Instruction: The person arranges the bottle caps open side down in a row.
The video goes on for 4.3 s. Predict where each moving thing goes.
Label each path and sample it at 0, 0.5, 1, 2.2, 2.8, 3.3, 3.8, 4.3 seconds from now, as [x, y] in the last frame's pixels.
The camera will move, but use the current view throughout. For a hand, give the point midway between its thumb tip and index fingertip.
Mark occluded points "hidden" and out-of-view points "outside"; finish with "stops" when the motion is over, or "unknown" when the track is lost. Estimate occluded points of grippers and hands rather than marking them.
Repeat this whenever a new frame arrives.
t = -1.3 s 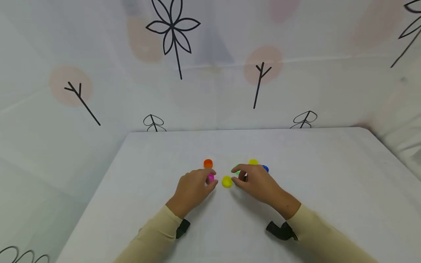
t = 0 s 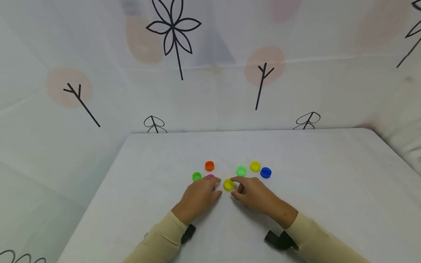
yellow bottle cap: [229, 185] [226, 192] [226, 198] [227, 198] [227, 194] [227, 193] [226, 190] [226, 188]
left hand: [227, 189] [226, 194] [227, 199] [229, 201] [230, 196] [230, 196] [230, 193] [230, 191]
right hand: [236, 190] [234, 194] [233, 199] [234, 200] [233, 197] [232, 196] [232, 191] [232, 190]

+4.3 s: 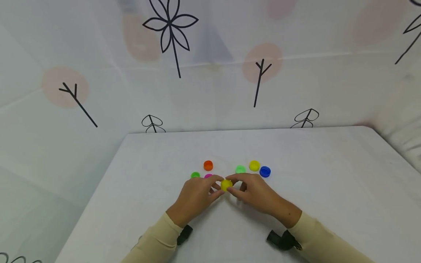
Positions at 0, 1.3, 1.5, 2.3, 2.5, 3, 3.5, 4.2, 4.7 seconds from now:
yellow bottle cap: [226, 185] [224, 181] [224, 179] [220, 186] [218, 189] [217, 196] [214, 203] [213, 205] [212, 207]
left hand: [230, 188] [228, 184] [228, 183] [225, 189] [223, 192] [220, 200] [218, 207] [218, 209] [214, 206]
right hand: [232, 186] [230, 184] [230, 182] [229, 186] [226, 191] [226, 199] [223, 205] [224, 207] [224, 203]

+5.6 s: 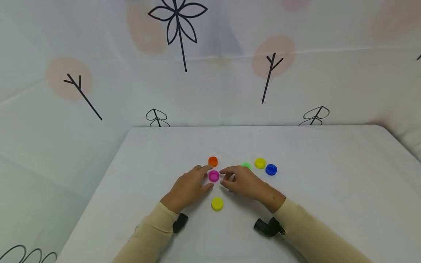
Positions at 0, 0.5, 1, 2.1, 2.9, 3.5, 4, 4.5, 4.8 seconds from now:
pink bottle cap: [214, 176] [213, 176] [213, 180] [213, 177] [214, 176] [216, 173] [213, 174] [209, 188] [208, 195]
left hand: [219, 178] [219, 181] [219, 183] [220, 180] [218, 174] [220, 176] [218, 178] [214, 192] [213, 199]
right hand: [225, 180] [224, 181] [223, 183] [221, 177] [221, 177] [222, 176] [218, 179] [214, 191] [213, 197]

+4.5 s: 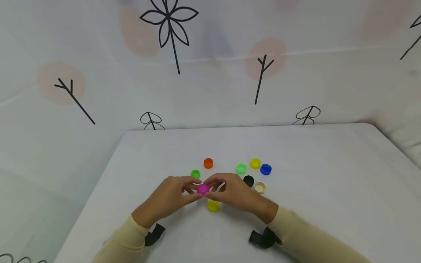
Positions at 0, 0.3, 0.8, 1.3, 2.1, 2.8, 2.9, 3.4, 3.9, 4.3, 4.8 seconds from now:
pink bottle cap: [203, 188] [202, 195] [201, 201] [201, 205] stops
left hand: [208, 192] [207, 200] [206, 204] [206, 209] [204, 211] [205, 211] [205, 211] [205, 211] [205, 210] [205, 208] [198, 183]
right hand: [209, 192] [207, 197] [208, 202] [209, 206] [208, 208] [208, 209] [208, 209] [208, 209] [206, 206] [208, 199] [207, 181]

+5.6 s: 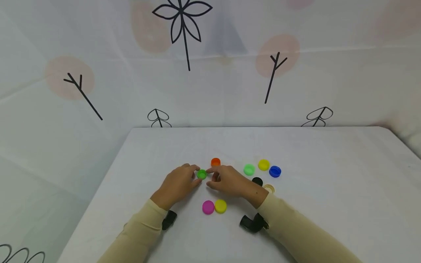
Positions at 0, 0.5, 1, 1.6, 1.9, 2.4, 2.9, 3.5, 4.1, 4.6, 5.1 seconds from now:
green bottle cap: [202, 174] [202, 176] [202, 170] [204, 167] [205, 166] [204, 169] [203, 172] [200, 179] [198, 184] [194, 193] [195, 201]
left hand: [206, 178] [205, 179] [206, 174] [208, 170] [209, 170] [208, 172] [205, 171] [203, 181] [202, 187] [198, 198] [198, 207]
right hand: [211, 181] [211, 182] [212, 172] [214, 164] [214, 164] [212, 167] [209, 172] [207, 183] [205, 187] [203, 195] [204, 205]

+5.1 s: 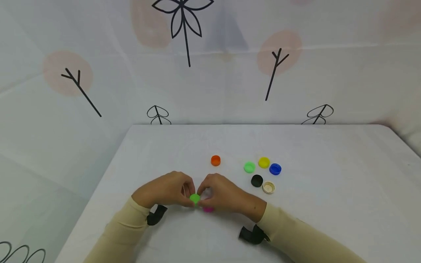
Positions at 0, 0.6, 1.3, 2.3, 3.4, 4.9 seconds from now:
left hand: [198, 204] [198, 206] [198, 207] [199, 202] [218, 165] [219, 161]
right hand: [204, 202] [204, 204] [204, 206] [205, 197] [222, 164] [222, 158]

